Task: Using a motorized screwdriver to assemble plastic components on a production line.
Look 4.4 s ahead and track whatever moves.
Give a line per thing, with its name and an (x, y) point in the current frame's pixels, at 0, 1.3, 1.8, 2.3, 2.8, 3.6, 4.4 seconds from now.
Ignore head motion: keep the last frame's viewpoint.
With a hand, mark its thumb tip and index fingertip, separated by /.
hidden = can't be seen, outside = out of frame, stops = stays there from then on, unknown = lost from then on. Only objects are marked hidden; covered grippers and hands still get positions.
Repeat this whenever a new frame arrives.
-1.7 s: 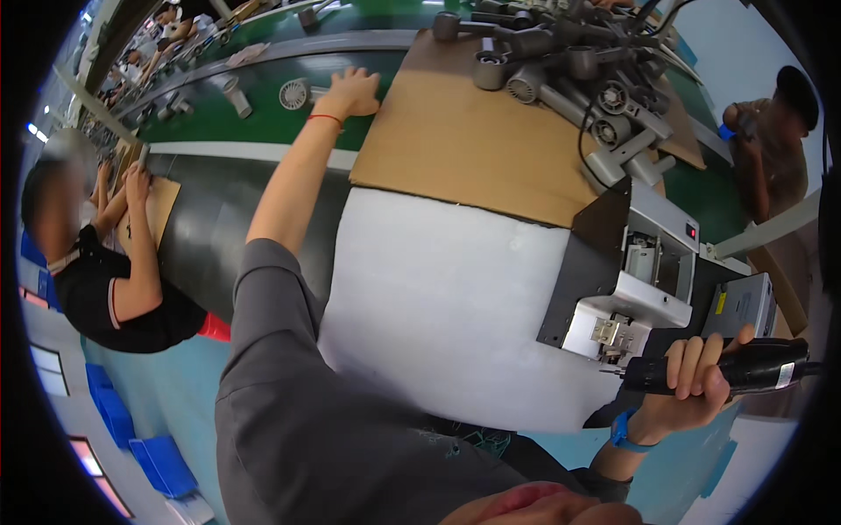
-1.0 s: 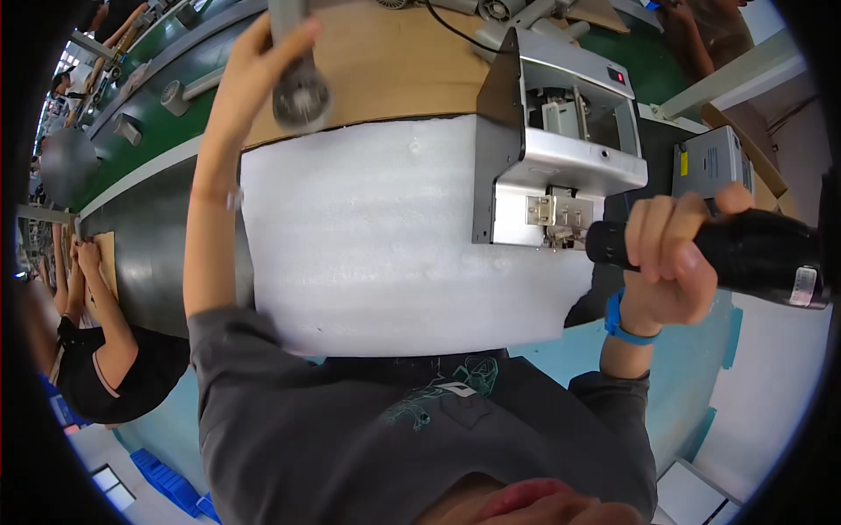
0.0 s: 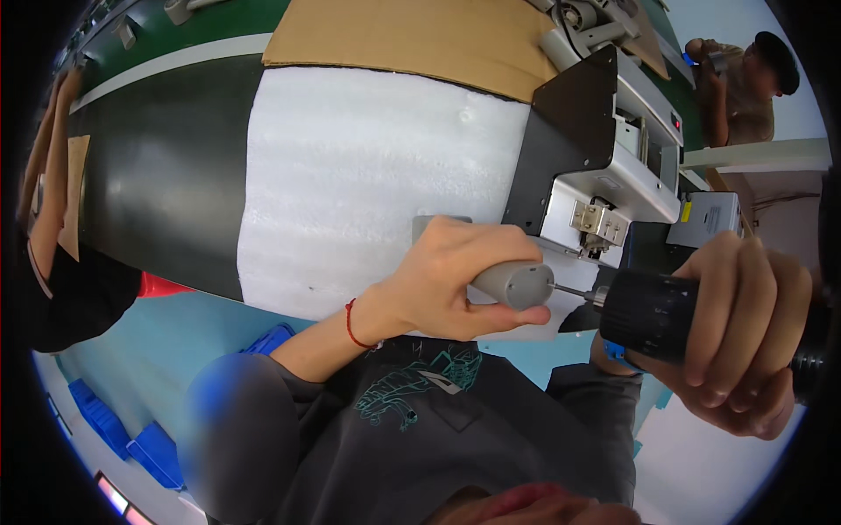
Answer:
black electric screwdriver: (710, 324) (728, 301) (704, 290) (703, 324) (708, 321) (719, 282) (716, 325)
gray hair dryer housing: (506, 280) (502, 276) (513, 283) (531, 286) (532, 278) (121, 152) (121, 152)
gray hair dryer housing: hidden hidden hidden hidden hidden outside (465, 199)
left hand: (539, 318)/(532, 268) (543, 334)/(519, 270) (547, 333)/(525, 272) (554, 327)/(540, 274) (556, 312)/(544, 265) (430, 26)/(431, 7) (498, 237)/(506, 176)
right hand: (764, 350)/(789, 294) (747, 317)/(798, 241) (712, 303)/(753, 251) (760, 399)/(747, 378) (763, 385)/(810, 300) (703, 270)/(732, 224) (748, 363)/(779, 319)

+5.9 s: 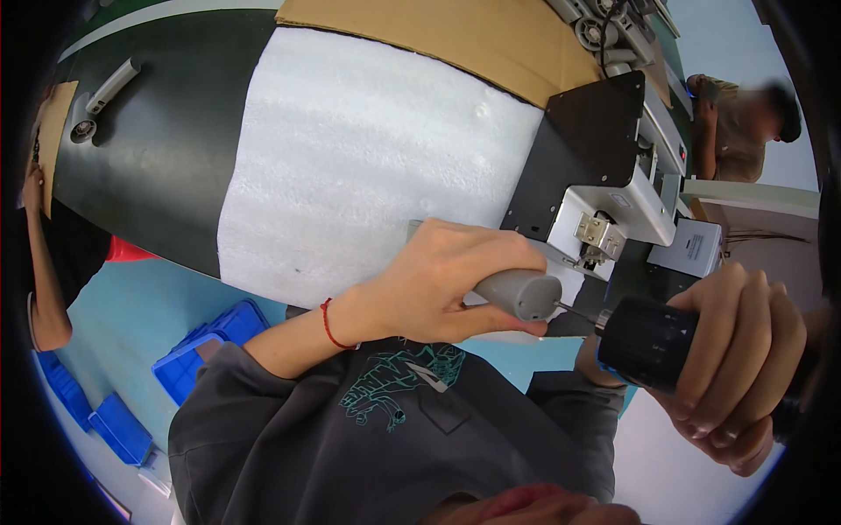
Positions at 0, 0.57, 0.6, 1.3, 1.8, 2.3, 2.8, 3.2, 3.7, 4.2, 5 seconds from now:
black electric screwdriver: (703, 361) (720, 317) (718, 309) (706, 370) (706, 375) (701, 347) (702, 339) (695, 325) (715, 300) (704, 333) (692, 378)
gray hair dryer housing: (513, 290) (517, 292) (516, 290) (552, 300) (546, 295) (541, 296) (237, 94) (130, 83) stops
gray hair dryer housing: hidden hidden hidden hidden hidden hidden outside outside outside (476, 273) (490, 319)
left hand: (534, 338)/(535, 279) (529, 332)/(528, 277) (528, 329)/(529, 275) (554, 330)/(570, 281) (549, 341)/(570, 279) (551, 339)/(567, 277) (325, 78)/(306, 62) outside outside (521, 342)/(542, 256) (519, 335)/(524, 315)
right hand: (751, 421)/(755, 376) (750, 361)/(785, 321) (750, 338)/(800, 295) (740, 428)/(769, 390) (746, 426)/(752, 408) (743, 410)/(762, 380) (727, 373)/(751, 336) (689, 323)/(713, 292) (699, 298)/(740, 255) (727, 351)/(760, 304) unknown

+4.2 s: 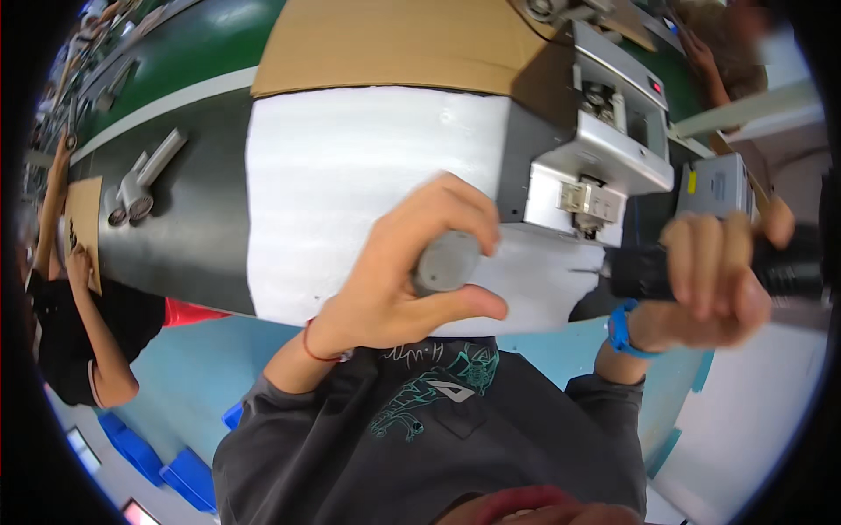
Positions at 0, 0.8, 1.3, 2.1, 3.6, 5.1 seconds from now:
black electric screwdriver: (716, 272) (685, 330) (684, 307) (697, 251) (722, 320) (734, 267)
gray hair dryer housing: (447, 262) (465, 305) (480, 306) (487, 288) (484, 279) (494, 280)
left hand: (502, 322)/(489, 229) (497, 315)/(493, 293) (500, 312)/(496, 295) (535, 304)/(512, 285) (545, 297)/(547, 265) (531, 304)/(529, 273)

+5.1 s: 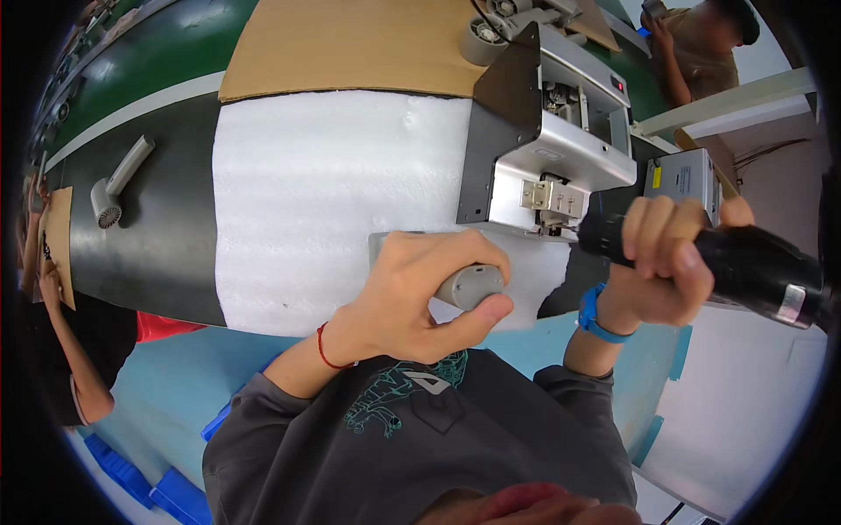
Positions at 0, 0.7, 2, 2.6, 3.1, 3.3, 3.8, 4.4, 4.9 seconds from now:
black electric screwdriver: (703, 260) (699, 309) (666, 273) (699, 264) (698, 258) (705, 257) (681, 217) (663, 303) (662, 296)
gray hair dryer housing: (463, 283) (482, 281) (388, 277) (122, 177) (130, 180) stops
gray hair dryer housing: (491, 37) (491, 37) (491, 37) (491, 37) (490, 39) (494, 26) (371, 225) (462, 289) (473, 288)
left hand: (501, 305)/(497, 275) (524, 317)/(517, 271) (544, 306)/(522, 262) (180, 149)/(177, 155) (525, 42)/(493, 31) (530, 10)/(513, 8) (380, 266)/(388, 199) (502, 344)/(481, 275) (508, 338)/(485, 275)
right hand: (690, 258)/(734, 193) (781, 351)/(800, 292) (740, 269)/(748, 215) (701, 253)/(724, 217) (683, 255)/(709, 207) (713, 261)/(740, 194) (630, 219)/(656, 161) (750, 311)/(768, 273) (723, 281)/(758, 209)

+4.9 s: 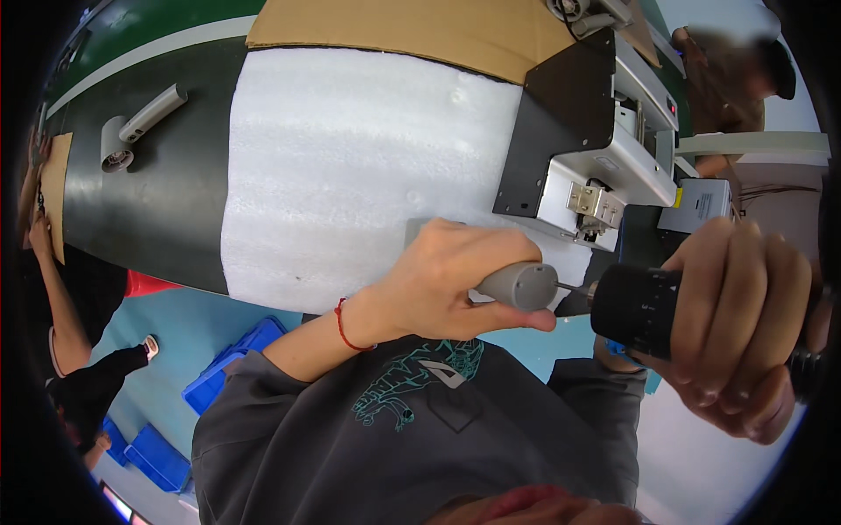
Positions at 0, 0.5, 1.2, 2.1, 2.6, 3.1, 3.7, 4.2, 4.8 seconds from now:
black electric screwdriver: (703, 322) (719, 263) (714, 348) (717, 326) (721, 279) (725, 262) (722, 311) (707, 316) (704, 314)
gray hair dryer housing: (513, 283) (503, 289) (528, 286) (539, 284) outside stops
gray hair dryer housing: hidden hidden hidden hidden hidden hidden (522, 222) (494, 256) (497, 256)
left hand: (543, 339)/(526, 272) (538, 352)/(518, 272) (545, 330)/(543, 278) (543, 316)/(554, 267) outside outside (534, 261)/(500, 195) (531, 308)/(523, 248) (533, 312)/(526, 252)
right hand: (754, 318)/(792, 264) (714, 257)/(753, 203) (749, 416)/(750, 392) (764, 385)/(777, 360) (723, 287)/(752, 240) (706, 266)/(753, 223) (770, 354)/(805, 294) (724, 391)/(746, 359) (749, 340)/(782, 289)

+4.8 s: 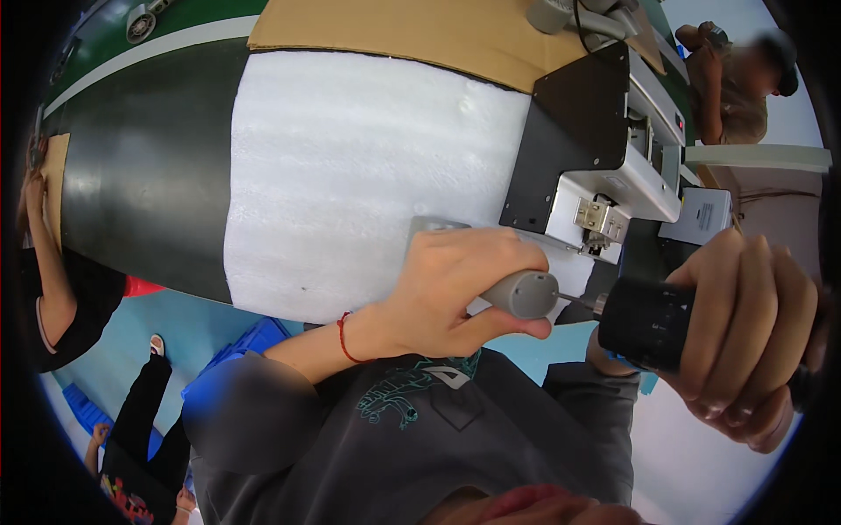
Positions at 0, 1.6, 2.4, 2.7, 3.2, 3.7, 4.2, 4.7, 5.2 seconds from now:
black electric screwdriver: (703, 339) (704, 348) (727, 287) (724, 287) (720, 261) (721, 349) (699, 353) (716, 339) (702, 295)
gray hair dryer housing: (518, 290) (534, 304) (177, 14) outside stops
gray hair dryer housing: (565, 16) (565, 16) (565, 16) (576, 24) (492, 28) (503, 297) (516, 309) stops
left hand: (542, 331)/(537, 274) (560, 337)/(548, 283) (253, 4)/outside (592, 18)/(575, 3) outside (532, 337)/(542, 291) (539, 345)/(546, 297) (538, 347)/(544, 295) (533, 340)/(547, 305)
right hand: (743, 365)/(777, 320) (763, 417)/(778, 377) (726, 287)/(760, 246) (721, 290)/(754, 247) (680, 252)/(714, 204) unknown

